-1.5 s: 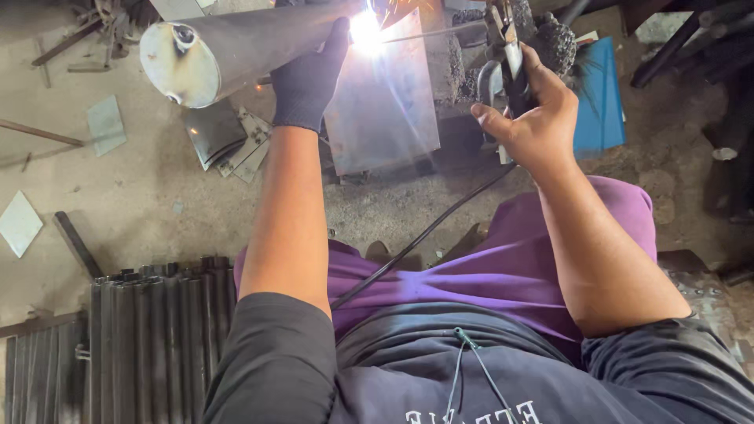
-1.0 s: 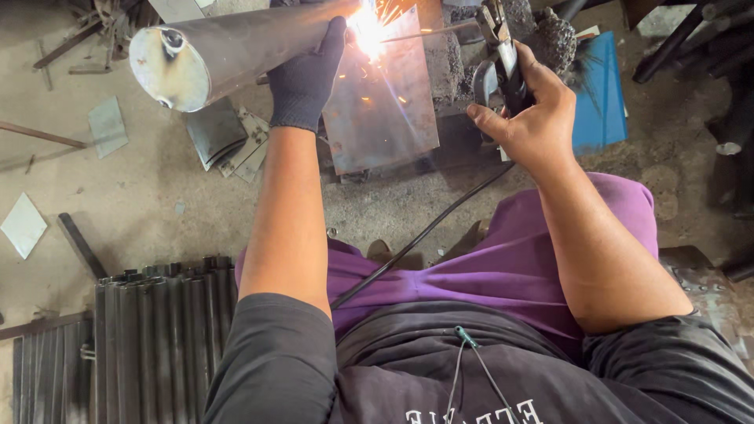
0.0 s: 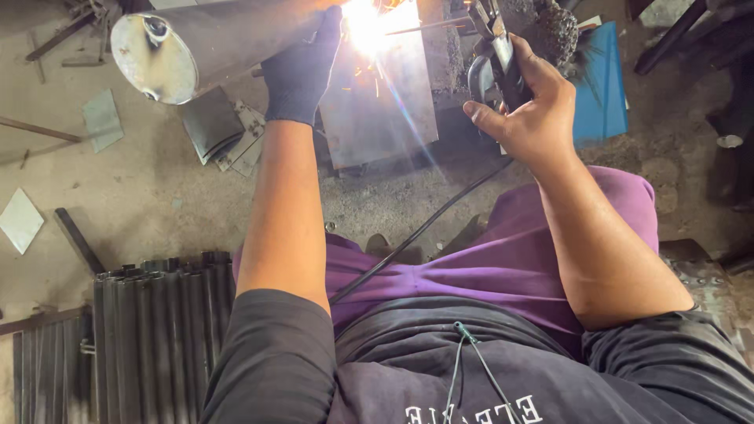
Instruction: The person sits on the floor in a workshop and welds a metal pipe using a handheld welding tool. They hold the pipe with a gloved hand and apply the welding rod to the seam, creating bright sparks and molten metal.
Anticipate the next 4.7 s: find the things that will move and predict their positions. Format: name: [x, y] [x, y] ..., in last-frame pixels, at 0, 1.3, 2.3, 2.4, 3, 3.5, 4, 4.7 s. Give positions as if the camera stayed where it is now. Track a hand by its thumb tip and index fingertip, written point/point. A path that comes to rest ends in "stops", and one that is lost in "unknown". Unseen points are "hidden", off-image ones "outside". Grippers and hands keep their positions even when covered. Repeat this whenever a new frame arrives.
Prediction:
steel pipe with welded plate: [236, 35] [237, 36] [234, 25] [234, 29] [227, 31] [231, 31] outside outside
welding electrode holder with rod: [502, 60] [501, 63] [504, 64] [502, 65] [504, 63] [519, 56] [551, 61] [386, 166]
left hand: [335, 15]/[326, 20] [337, 15]/[324, 13] [342, 14]/outside [341, 15]/outside [343, 16]/outside [344, 15]/[327, 7] [331, 70]/[317, 63] [393, 142]/[395, 148]
right hand: [469, 109]/[503, 37] [468, 111]/[504, 37] [472, 111]/[510, 39] [470, 108]/[508, 36] [472, 109]/[507, 35] [480, 94]/[521, 34] [531, 101]/[556, 31] [403, 190]/[397, 158]

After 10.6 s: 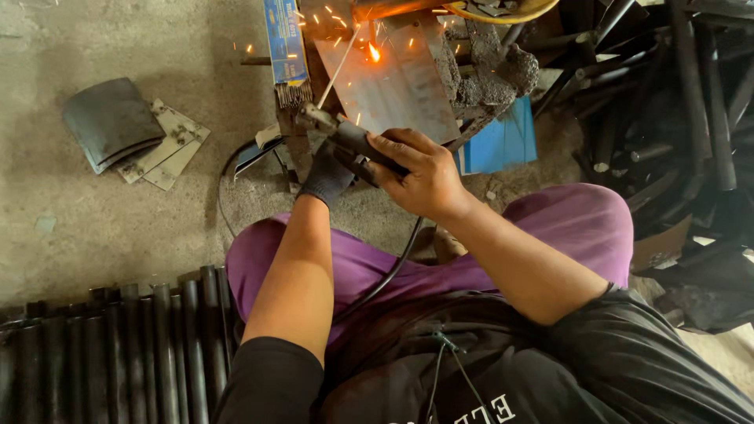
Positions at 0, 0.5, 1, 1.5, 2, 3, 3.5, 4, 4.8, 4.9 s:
steel pipe with welded plate: [406, 5] [406, 5] [406, 5] [406, 5] [406, 5] [406, 5] outside [309, 14] [145, 111] [151, 114]
welding electrode holder with rod: [357, 141] [364, 141] [364, 136] [357, 139] [362, 137] [508, 96] [555, 112] [606, 103] [445, 142] [444, 142]
left hand: [360, 147]/[363, 141] [360, 149]/[358, 154] [361, 150]/[357, 154] [357, 146]/[359, 149] [363, 145]/[358, 162] [304, 103]/[281, 83] outside unknown
right hand: [374, 167]/[372, 138] [381, 163]/[378, 138] [380, 160]/[380, 133] [377, 164]/[375, 138] [380, 158]/[377, 134] [512, 126]/[531, 98] [586, 105]/[557, 115] [555, 143]/[624, 93] [415, 192]/[464, 130] [414, 191]/[462, 130]

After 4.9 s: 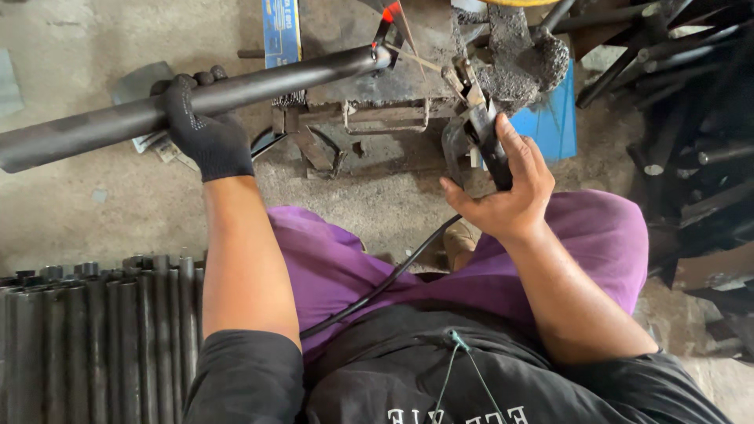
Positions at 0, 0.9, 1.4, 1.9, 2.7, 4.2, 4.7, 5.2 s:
steel pipe with welded plate: [206, 101] [208, 95] [212, 97] [208, 96] [211, 95] [214, 96] [219, 101] [227, 96]
welding electrode holder with rod: [484, 130] [487, 113] [486, 113] [492, 111] [482, 109] [491, 111] [495, 103] [474, 101]
left hand: [179, 82]/[164, 78] [183, 75]/[181, 78] [184, 78]/[178, 79] [182, 77]/[177, 74] [180, 76]/[185, 74] [183, 76]/[174, 77] [223, 88]/[197, 76] [238, 83]/[209, 75]
right hand: [450, 180]/[504, 117] [444, 166]/[508, 103] [445, 161]/[509, 97] [444, 160]/[509, 102] [441, 159]/[504, 96] [448, 155]/[511, 98] [454, 149]/[514, 88] [443, 148]/[496, 85]

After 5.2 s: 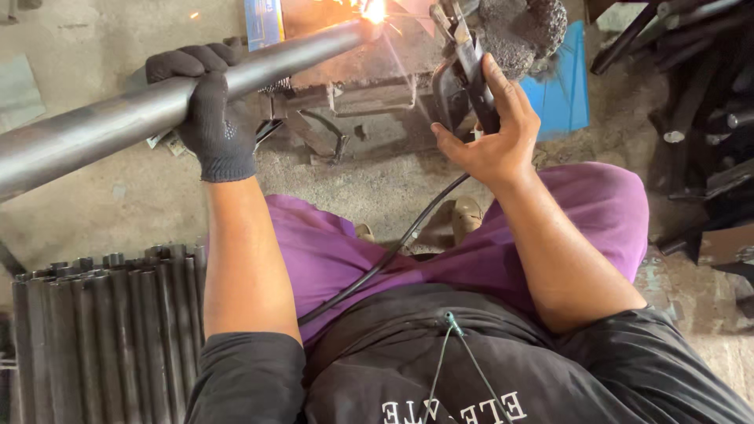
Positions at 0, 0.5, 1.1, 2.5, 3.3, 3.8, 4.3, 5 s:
steel pipe with welded plate: [206, 91] [207, 87] [197, 82] [194, 62] [189, 46] [182, 26] [185, 17] [188, 10]
welding electrode holder with rod: [470, 74] [463, 73] [461, 79] [458, 82] [454, 90] [447, 93] [434, 114] [433, 115]
left hand: [220, 76]/[191, 70] [227, 70]/[195, 63] [227, 63]/[204, 55] [208, 40]/[188, 37] [200, 18]/[179, 13] outside outside outside
right hand: [440, 127]/[491, 54] [436, 124]/[485, 53] [437, 125]/[480, 57] [430, 124]/[479, 59] [427, 131]/[472, 73] [422, 134]/[466, 76] [426, 144]/[453, 90] [424, 147]/[449, 88]

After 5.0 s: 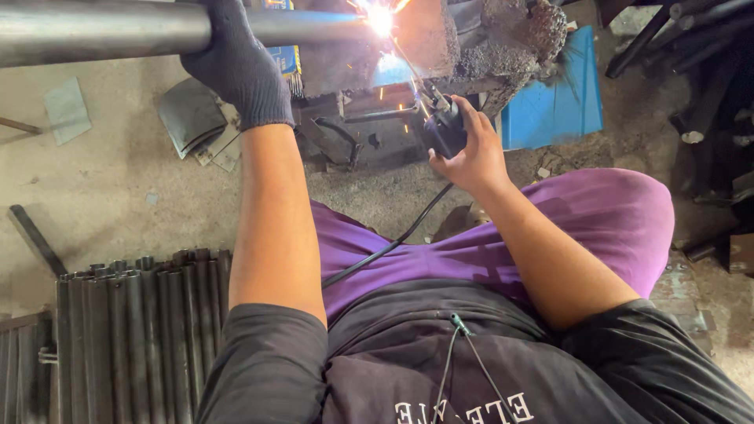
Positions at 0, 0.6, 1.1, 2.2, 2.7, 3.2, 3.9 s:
steel pipe with welded plate: [210, 28] [210, 21] [217, 6] outside outside outside [211, 6]
welding electrode holder with rod: [441, 121] [442, 124] [439, 130] [433, 131] [431, 131] [433, 126] [496, 78]
right hand: [433, 152]/[456, 95] [429, 153]/[455, 97] [424, 155]/[450, 101] [417, 155]/[442, 104] [418, 156]/[441, 105] [415, 155]/[442, 103] [448, 113]/[506, 59]

